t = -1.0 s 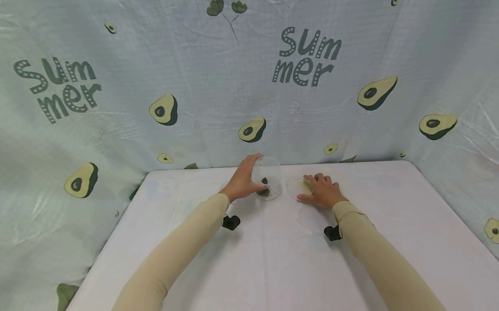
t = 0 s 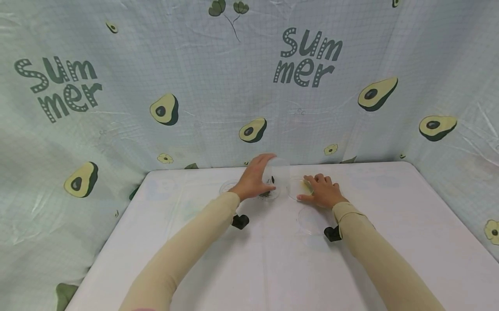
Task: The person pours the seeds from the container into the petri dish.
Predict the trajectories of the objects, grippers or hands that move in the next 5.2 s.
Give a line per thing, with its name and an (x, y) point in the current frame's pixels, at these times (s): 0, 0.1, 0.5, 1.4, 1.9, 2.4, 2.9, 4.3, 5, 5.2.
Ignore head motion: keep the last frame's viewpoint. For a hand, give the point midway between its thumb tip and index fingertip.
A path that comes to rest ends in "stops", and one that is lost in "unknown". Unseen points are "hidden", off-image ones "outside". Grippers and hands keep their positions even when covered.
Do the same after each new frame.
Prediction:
clear plastic seed container: (276, 174) (277, 174) (281, 174) (287, 175) (290, 176) (292, 177) (293, 177) (296, 176) (291, 174) (285, 172)
left hand: (272, 172) (274, 172) (279, 172) (286, 175) (290, 177) (293, 177) (294, 176) (295, 174) (288, 173) (283, 171)

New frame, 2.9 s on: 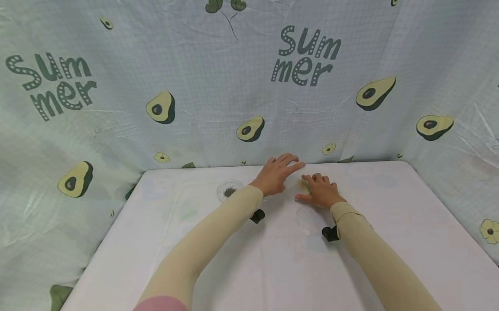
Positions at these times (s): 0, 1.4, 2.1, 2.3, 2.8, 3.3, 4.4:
clear plastic seed container: (291, 176) (294, 176) (289, 173) (283, 171) (275, 171) (267, 171) (247, 174)
left hand: (292, 176) (293, 174) (285, 173) (281, 171) (273, 170) (264, 171) (242, 174)

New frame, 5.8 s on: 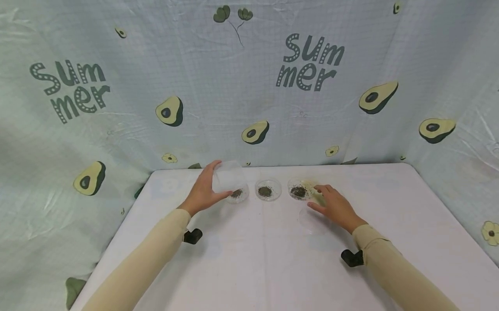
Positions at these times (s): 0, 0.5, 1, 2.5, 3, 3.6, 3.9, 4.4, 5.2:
clear plastic seed container: (228, 177) (221, 178) (213, 181) (204, 187) (201, 191) (202, 193) stops
clear petri dish lid: (313, 221) (313, 221) (313, 221) (313, 221) (312, 218) (310, 211) (308, 207) (305, 203) (306, 199)
left hand: (223, 177) (216, 179) (209, 181) (198, 185) (195, 189) (195, 192) (195, 193) (198, 188) (202, 186)
right hand: (308, 196) (309, 198) (309, 198) (305, 220) (303, 218) (301, 211) (300, 207) (299, 202) (299, 197)

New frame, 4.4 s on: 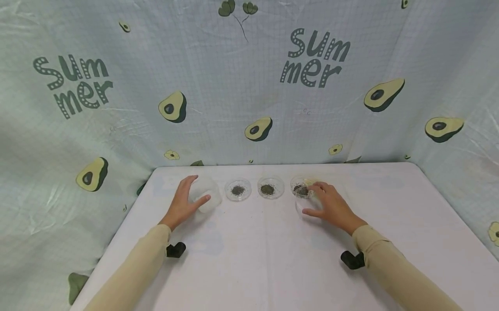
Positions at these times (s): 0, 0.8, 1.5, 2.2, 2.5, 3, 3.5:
clear petri dish lid: (309, 201) (309, 197) (306, 192) (303, 188) (303, 188) (303, 187) hidden
right hand: (302, 200) (303, 196) (300, 192) (297, 189) stops

